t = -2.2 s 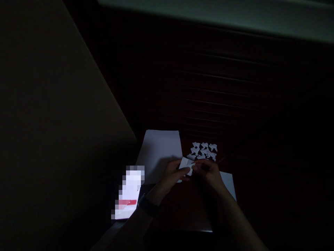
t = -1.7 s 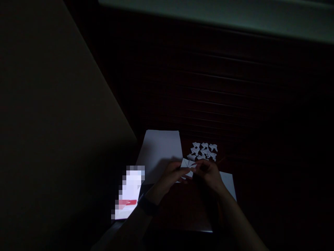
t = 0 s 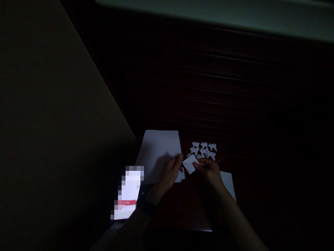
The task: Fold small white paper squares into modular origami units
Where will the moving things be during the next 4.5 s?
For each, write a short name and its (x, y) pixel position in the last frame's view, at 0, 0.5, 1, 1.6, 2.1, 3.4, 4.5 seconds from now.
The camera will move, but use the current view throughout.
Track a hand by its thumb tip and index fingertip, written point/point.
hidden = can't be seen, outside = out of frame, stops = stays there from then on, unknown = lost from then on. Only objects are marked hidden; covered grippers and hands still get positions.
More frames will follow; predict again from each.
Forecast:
folded white paper square: (190, 164) (187, 164) (185, 163) (186, 168) (186, 166) (185, 167) (184, 169)
left hand: (182, 158)/(185, 168) (188, 163)/(187, 163) (187, 162)/(185, 157) (191, 170)/(191, 166) (189, 167)/(187, 160) (188, 171)/(188, 162) (187, 175)/(187, 164)
right hand: (196, 163)/(195, 162) (193, 165)/(191, 164) (189, 171)/(192, 159) (189, 174)/(190, 162) (193, 166)/(196, 161) (191, 171)/(189, 167) (192, 172)/(188, 170)

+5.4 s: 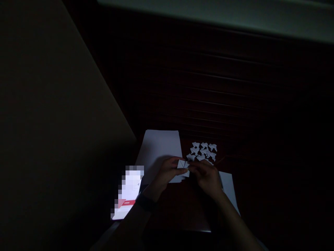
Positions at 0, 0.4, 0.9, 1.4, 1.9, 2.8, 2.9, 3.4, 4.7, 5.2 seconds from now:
left hand: (187, 170)/(187, 161) (188, 166)/(185, 157) (186, 166)/(183, 158) (184, 168)/(182, 158) (184, 167)/(184, 159) (185, 165)/(185, 161) (185, 165)/(185, 161) (186, 166)/(187, 162) (185, 164)/(184, 162) (186, 161)/(186, 160)
right hand: (194, 169)/(189, 164) (193, 166)/(194, 161) (193, 167)/(192, 162) (195, 173)/(186, 168) (195, 176)/(185, 168) (195, 174)/(187, 165) (194, 173)/(187, 165) (194, 169)/(191, 162) (198, 177)/(186, 167) (196, 167)/(196, 164)

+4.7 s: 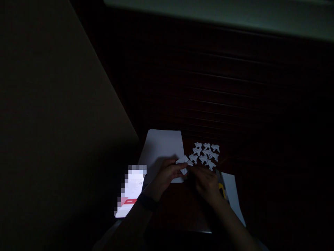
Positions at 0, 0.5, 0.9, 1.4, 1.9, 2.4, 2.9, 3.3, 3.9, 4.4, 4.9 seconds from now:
folded white paper square: (184, 164) (184, 162) (186, 163) (186, 163) (186, 164) (186, 164) (186, 167) (187, 167) (189, 169) (190, 170) (188, 166)
right hand: (200, 178)/(188, 168) (198, 167)/(198, 165) (191, 169)/(190, 171) (189, 169)/(190, 175) (190, 169)/(191, 174) (192, 168)/(193, 170) (191, 170)/(193, 172) (192, 171)/(192, 172) (191, 173)/(193, 176) (191, 174)/(194, 176) (192, 172)/(192, 167)

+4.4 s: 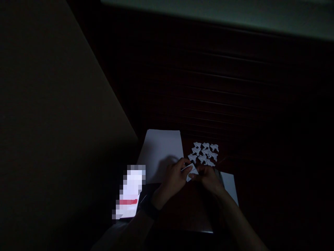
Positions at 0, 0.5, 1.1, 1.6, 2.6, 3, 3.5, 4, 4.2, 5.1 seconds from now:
left hand: (191, 167)/(192, 164) (190, 164)/(189, 166) (190, 165)/(189, 162) (192, 170)/(190, 161) (193, 169)/(192, 164) (192, 169)/(192, 160) (192, 170)/(189, 162) (192, 171)/(188, 163) (192, 171)/(188, 164) (193, 174)/(188, 165)
right hand: (191, 174)/(194, 177) (193, 172)/(193, 168) (195, 174)/(194, 168) (195, 170)/(194, 168) (195, 168)/(194, 168) (194, 169)/(192, 168) (195, 167)/(194, 168) (194, 167)/(195, 169) (193, 168)/(194, 169) (195, 170)/(197, 165)

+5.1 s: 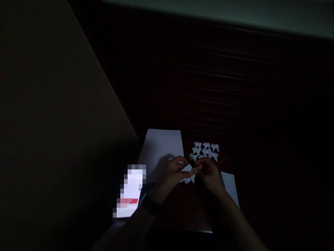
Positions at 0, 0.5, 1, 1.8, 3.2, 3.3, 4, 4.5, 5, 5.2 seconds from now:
left hand: (194, 173)/(189, 164) (192, 169)/(189, 164) (191, 164)/(189, 166) (193, 179)/(192, 167) (193, 175)/(192, 168) (192, 173)/(191, 167) (193, 171)/(191, 164) stops
right hand: (195, 169)/(197, 165) (195, 169)/(197, 163) (194, 170)/(197, 161) (194, 172)/(196, 163) (197, 170)/(195, 163) (197, 170)/(195, 164) (195, 170)/(193, 169) stops

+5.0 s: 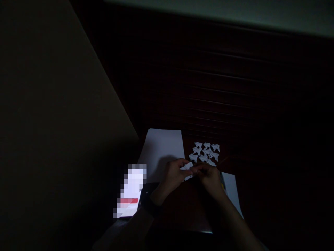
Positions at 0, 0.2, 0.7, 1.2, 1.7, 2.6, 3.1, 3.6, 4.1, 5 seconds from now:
folded white paper square: (187, 169) (187, 169) (188, 170) (188, 170) (189, 170) (190, 168) (191, 171) (187, 162) (188, 164) (187, 166)
left hand: (194, 171)/(191, 164) (194, 170)/(191, 167) (193, 170)/(191, 167) (194, 170)/(192, 166) (194, 170)/(193, 166) (194, 168)/(191, 165) (193, 166)/(191, 171) (189, 163)/(188, 163) (192, 168)/(192, 164) (192, 169)/(194, 166)
right hand: (195, 169)/(192, 170) (195, 168)/(193, 169) (196, 166)/(196, 168) (196, 166)/(197, 169) (197, 166)/(197, 169) (197, 166)/(200, 160) (194, 170)/(198, 162) (200, 162)/(202, 158) (195, 167)/(195, 162) (195, 170)/(194, 165)

